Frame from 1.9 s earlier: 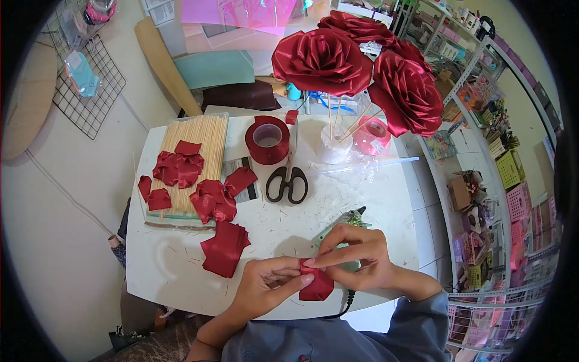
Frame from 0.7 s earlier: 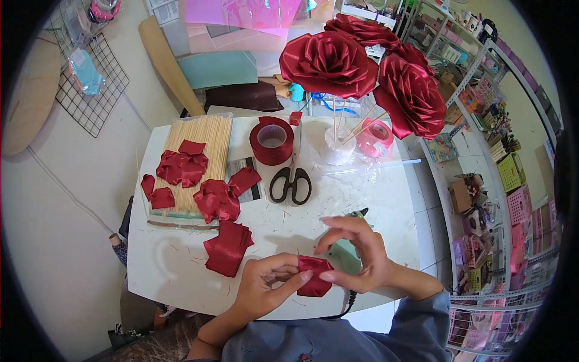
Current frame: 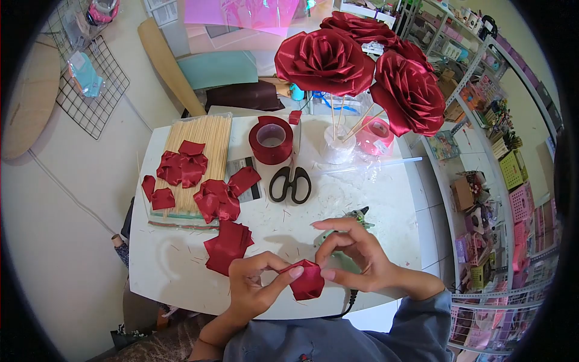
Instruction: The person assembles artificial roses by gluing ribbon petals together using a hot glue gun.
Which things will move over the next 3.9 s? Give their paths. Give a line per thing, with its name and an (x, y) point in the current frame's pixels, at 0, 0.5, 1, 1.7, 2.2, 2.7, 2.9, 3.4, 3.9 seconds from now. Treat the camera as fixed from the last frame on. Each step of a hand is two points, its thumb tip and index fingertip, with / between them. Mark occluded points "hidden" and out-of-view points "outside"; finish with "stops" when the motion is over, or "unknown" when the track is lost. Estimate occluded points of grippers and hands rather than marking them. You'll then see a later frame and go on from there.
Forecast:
folded red ribbon petal: (306, 280) (207, 195) (192, 189) (197, 243) stops
mint green hot glue gun: (344, 244) (344, 244) (335, 243) (385, 252) (383, 249) (378, 252) (374, 252) (369, 257) (360, 269)
red satin ribbon piece: (229, 247) (229, 247) (229, 247) (229, 247) (229, 247) (232, 248) (231, 248) (234, 252) (296, 255)
left hand: (299, 272)/(295, 274) (198, 207)/(195, 203) (191, 190)/(184, 175) (168, 249)/(172, 218) (197, 228)/(185, 211) (225, 240)/(211, 234) (218, 236)/(209, 233) (218, 239)/(204, 226) (285, 253)/(287, 238)
right hand: (325, 275)/(317, 224) (349, 270)/(369, 250) (340, 268)/(360, 245) (372, 271)/(381, 249) (370, 271)/(374, 249) (363, 266)/(360, 251) (359, 266)/(359, 253) (347, 274)/(352, 259) (338, 285)/(339, 270)

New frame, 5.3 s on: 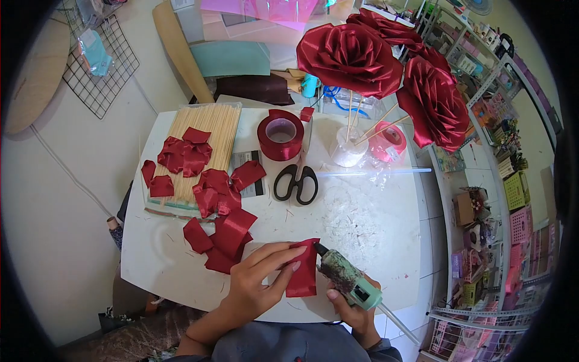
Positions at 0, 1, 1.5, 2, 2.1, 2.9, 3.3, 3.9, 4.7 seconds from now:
mint green hot glue gun: (350, 281) (339, 286) (337, 286) (355, 252) (351, 250) (340, 244) stops
red satin ribbon piece: (302, 268) (276, 240) (277, 242) (269, 243) (272, 250) (317, 277) (315, 279) (315, 283) (322, 285)
left hand: (291, 265)/(301, 247) (275, 252)/(265, 226) (279, 255)/(268, 229) (272, 260)/(243, 219) (275, 268)/(247, 222) (314, 282)/(311, 243) (313, 284)/(311, 245) (312, 285)/(314, 247) (316, 287)/(323, 254)
right hand: (324, 290)/(330, 281) (318, 299)/(323, 285) (315, 297)/(323, 286) (348, 268)/(362, 254) (347, 271)/(364, 252) (340, 262)/(339, 248) (336, 269)/(328, 261) (337, 276)/(326, 265) (349, 255)/(339, 252)

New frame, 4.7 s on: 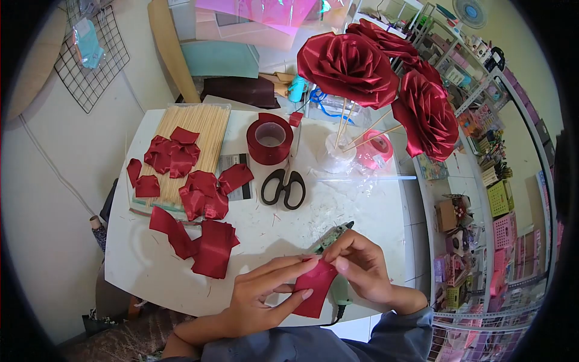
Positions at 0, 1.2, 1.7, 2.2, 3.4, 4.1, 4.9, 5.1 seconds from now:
red satin ribbon piece: (314, 289) (306, 291) (301, 292) (298, 289) (305, 294) (297, 281) (298, 270) (298, 263)
left hand: (307, 291)/(314, 258) (306, 290)/(313, 257) (298, 284)/(307, 261) (296, 281)/(303, 261) (303, 289)/(311, 258) (289, 283)/(284, 247) (289, 275)/(281, 247) (290, 273)/(285, 248)
right hand: (340, 259)/(329, 256) (317, 273)/(325, 252) (312, 277)/(326, 255) (315, 275)/(320, 252) (311, 275)/(309, 272) (325, 285)/(318, 273) (310, 292)/(311, 284) (307, 286)/(311, 277)

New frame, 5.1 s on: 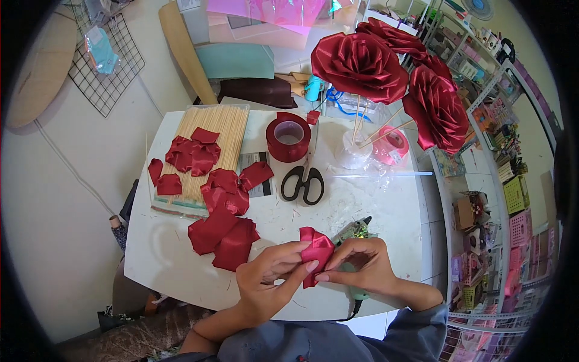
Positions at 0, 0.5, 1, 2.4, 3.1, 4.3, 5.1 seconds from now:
mint green hot glue gun: (351, 246) (351, 246) (351, 246) (351, 246) (351, 246) (349, 282) (345, 281)
red satin ribbon piece: (316, 255) (315, 256) (316, 256) (316, 259) (314, 273) (302, 248) (302, 251)
left hand: (308, 265)/(303, 240) (309, 266)/(301, 243) (306, 264)/(295, 235) (306, 266)/(293, 234) (316, 277)/(317, 242) (297, 257)/(305, 233) (298, 259)/(307, 236)
right hand: (325, 278)/(328, 270) (321, 274)/(339, 259) (322, 273)/(351, 255) (340, 255)/(350, 222) (342, 277)/(350, 234) (321, 295)/(327, 279) (319, 293)/(324, 280)

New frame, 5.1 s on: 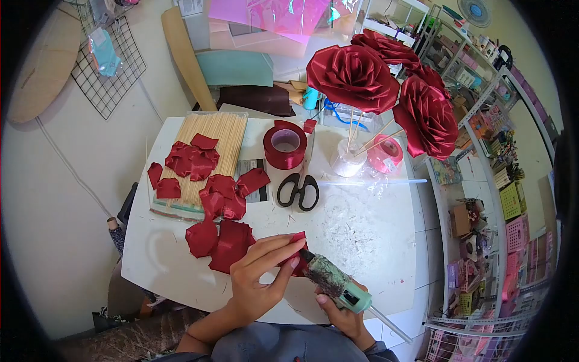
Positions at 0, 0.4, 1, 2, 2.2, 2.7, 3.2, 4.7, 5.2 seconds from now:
mint green hot glue gun: (338, 284) (352, 283) (338, 293) (350, 259) stops
red satin ribbon piece: (297, 254) (296, 253) (291, 250) (298, 268) (315, 280) (316, 280) (309, 278) stops
left hand: (292, 262)/(301, 240) (290, 261)/(294, 238) (286, 259)/(287, 237) (294, 271)/(280, 225) (311, 286)/(309, 248) (309, 275)/(312, 256) (301, 267)/(308, 261) (306, 274)/(301, 249) (307, 274)/(300, 249)
right hand: (312, 296)/(318, 283) (323, 294)/(328, 283) (314, 304)/(322, 291) (361, 267)/(378, 245) (342, 264)/(337, 238) (334, 261)/(326, 254) (322, 268)/(319, 257) (319, 268)/(333, 250) (320, 269)/(332, 252)

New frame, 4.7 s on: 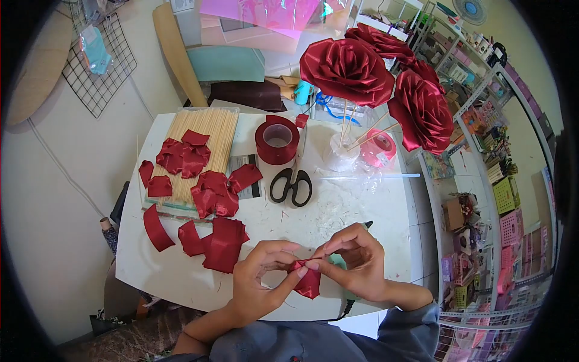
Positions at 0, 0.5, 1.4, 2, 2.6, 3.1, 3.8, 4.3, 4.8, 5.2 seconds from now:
red satin ribbon piece: (307, 278) (307, 279) (304, 271) (314, 258) (315, 270) (312, 280) (310, 277) (309, 274) (310, 275) (309, 284)
left hand: (302, 270)/(295, 245) (303, 270)/(294, 245) (296, 264)/(286, 242) (302, 274)/(300, 242) (308, 280)/(307, 257) (307, 283)/(309, 265) (304, 283)/(309, 261) (287, 281)/(305, 260) (282, 282)/(304, 262) (291, 281)/(304, 271)
right hand: (315, 265)/(328, 246) (315, 265)/(327, 247) (311, 272)/(314, 235) (315, 265)/(322, 225) (324, 258)/(318, 242) (327, 268)/(313, 260) (312, 304)/(310, 261) (311, 309)/(309, 258) (310, 311)/(309, 259) (313, 320)/(309, 269)

